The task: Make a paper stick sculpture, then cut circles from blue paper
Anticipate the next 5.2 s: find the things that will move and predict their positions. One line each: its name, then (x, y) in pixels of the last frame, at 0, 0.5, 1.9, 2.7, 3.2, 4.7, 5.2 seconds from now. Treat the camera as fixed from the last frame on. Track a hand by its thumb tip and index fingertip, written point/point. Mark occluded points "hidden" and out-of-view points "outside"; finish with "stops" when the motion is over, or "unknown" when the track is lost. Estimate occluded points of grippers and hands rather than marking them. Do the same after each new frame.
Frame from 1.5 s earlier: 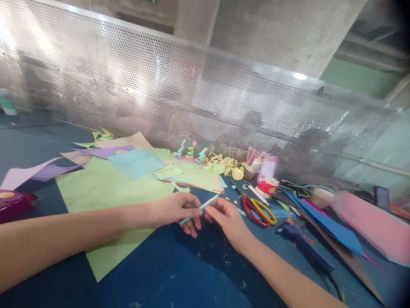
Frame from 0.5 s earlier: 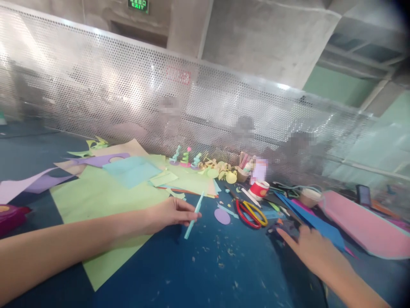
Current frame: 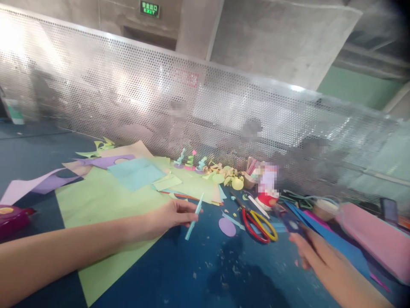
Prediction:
dark blue hot glue gun: (295, 225) (233, 222) (226, 222) (224, 231) (223, 232) hidden hidden
left hand: (200, 218)/(203, 214) (197, 214)/(202, 214) (198, 217)/(206, 210) (198, 215)/(204, 206) (197, 215)/(203, 207) stops
right hand: (292, 239)/(289, 239) (232, 236)/(230, 253) (224, 235)/(229, 255) (225, 245)/(230, 267) (224, 246)/(230, 268) unknown

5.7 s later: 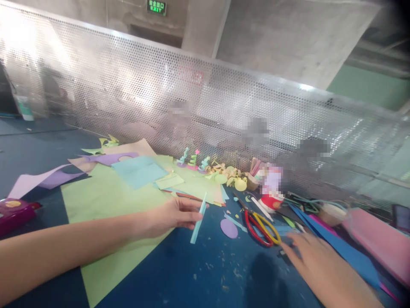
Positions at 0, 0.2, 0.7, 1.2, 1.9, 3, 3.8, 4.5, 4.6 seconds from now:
light blue rolled paper stick: (199, 219) (205, 224) (208, 233) (214, 226) (213, 230) (210, 232) stops
dark blue hot glue gun: (293, 250) (306, 264) stops
left hand: (204, 218)/(210, 209) (210, 224)/(218, 207) (214, 234)/(221, 205) (212, 231)/(217, 215) (212, 237)/(214, 223) (214, 233)/(206, 235) (213, 247)/(209, 240) (216, 240)/(208, 245) (216, 239)/(208, 245)
right hand: (279, 245)/(279, 248) (224, 225)/(217, 227) (215, 221)/(206, 216) (221, 215)/(216, 218) (219, 217)/(211, 222) (209, 226)/(208, 229) (211, 219)/(210, 235) stops

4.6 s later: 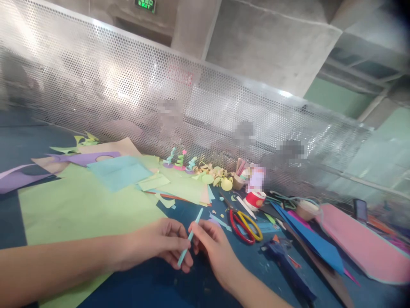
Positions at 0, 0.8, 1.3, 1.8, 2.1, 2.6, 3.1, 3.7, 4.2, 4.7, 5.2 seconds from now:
light blue rolled paper stick: (190, 237) (191, 234) (193, 232) (192, 232) (193, 233) (193, 227) (195, 221) (182, 219) (175, 226) (174, 225) (187, 236)
left hand: (194, 242)/(186, 248) (191, 254)/(189, 255) (189, 248)/(193, 252) (192, 246)/(191, 255) (188, 246)/(193, 253) (190, 243)/(192, 247) (188, 216)/(193, 221) (184, 215)/(184, 223) (181, 206)/(180, 212) (179, 204)/(180, 211) (188, 222)/(187, 222)
right hand: (193, 223)/(190, 236) (194, 221)/(190, 233) (195, 220)/(191, 232) (196, 220)/(190, 232) (197, 219)/(190, 229) (191, 228)/(186, 230) (198, 222)/(188, 227) (184, 237)/(176, 236) (186, 233)/(185, 256) (239, 218)/(246, 225) (187, 247)/(187, 249)

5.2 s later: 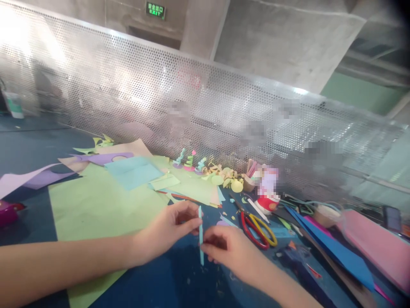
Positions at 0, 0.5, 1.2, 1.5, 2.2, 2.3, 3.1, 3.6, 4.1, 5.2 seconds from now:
light blue rolled paper stick: (201, 235) (235, 214) (235, 214) (222, 213) (193, 217) (192, 216) (184, 188) (184, 184) (186, 187) (186, 187)
scissors with red and yellow handles: (254, 227) (254, 227) (254, 227) (254, 227) (249, 225) (249, 224) (237, 216) (219, 232) stops
left hand: (202, 221)/(201, 221) (199, 238)/(204, 243) (202, 240)/(205, 244) (201, 227)/(206, 220) (193, 206)/(191, 215) (192, 206)/(190, 214) (187, 188)/(187, 185) (186, 183)/(187, 181) (189, 187)/(191, 182) (189, 187)/(191, 181)
right hand: (201, 246)/(201, 248) (231, 223)/(231, 219) (228, 223)/(229, 220) (224, 221)/(213, 223) (246, 218)/(251, 223) (248, 221)/(255, 227) (235, 211)/(228, 224) (212, 229)/(221, 246) (213, 231)/(224, 253) (207, 238)/(222, 247)

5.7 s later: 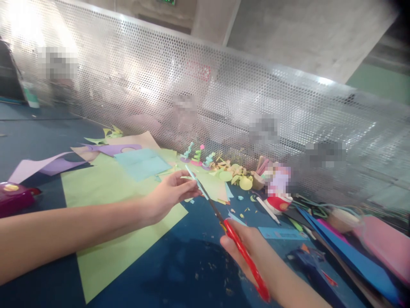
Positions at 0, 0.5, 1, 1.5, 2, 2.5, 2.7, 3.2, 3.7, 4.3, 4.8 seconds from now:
light blue rolled paper stick: (197, 181) (197, 182) (201, 184) (202, 183) (202, 184) (203, 186) (203, 187) (203, 191) (200, 191) (203, 199) (214, 231)
scissors with red and yellow handles: (233, 234) (231, 234) (231, 234) (230, 234) (230, 234) (230, 234) (230, 234) (228, 235) (247, 220) (262, 219) (274, 223)
left hand: (199, 181)/(199, 178) (201, 182)/(201, 176) (202, 184)/(204, 170) (202, 184)/(205, 170) (202, 183)/(204, 170) (203, 184)/(204, 170) (204, 186)/(204, 171) (204, 189)/(206, 175) (203, 189)/(203, 180) (205, 197)/(211, 196) (218, 229)/(216, 229)
right hand: (218, 234)/(232, 245) (218, 238)/(227, 246) (215, 248)/(229, 236) (214, 246)/(229, 230) (213, 244)/(228, 235) (212, 244)/(229, 232) (212, 244)/(229, 230) (212, 241)/(228, 233) (232, 213)/(240, 226) (262, 212)/(264, 218) (218, 227)/(218, 229)

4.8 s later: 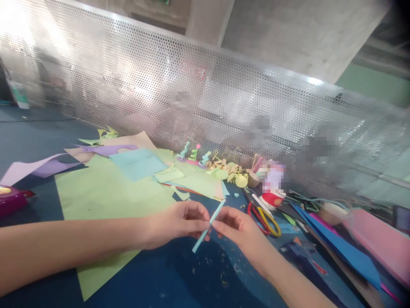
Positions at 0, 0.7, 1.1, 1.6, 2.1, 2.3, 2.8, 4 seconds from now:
light blue rolled paper stick: (209, 226) (247, 196) (242, 209) (234, 208) (226, 208) stops
purple paper circle: (229, 223) (229, 223) (235, 223) (224, 225) (220, 227) stops
left hand: (213, 224)/(211, 224) (211, 226)/(216, 229) (232, 240)/(237, 231) (218, 225)/(221, 223) (217, 226)/(218, 221) (218, 227)/(219, 220) (216, 227)/(219, 219) (214, 223)/(219, 217)
right hand: (213, 222)/(213, 224) (243, 196)/(245, 198) (239, 213)/(238, 211) (230, 214)/(227, 213) (220, 221)/(223, 228) (221, 221)/(222, 221) (223, 220)/(220, 214) (223, 221)/(217, 218)

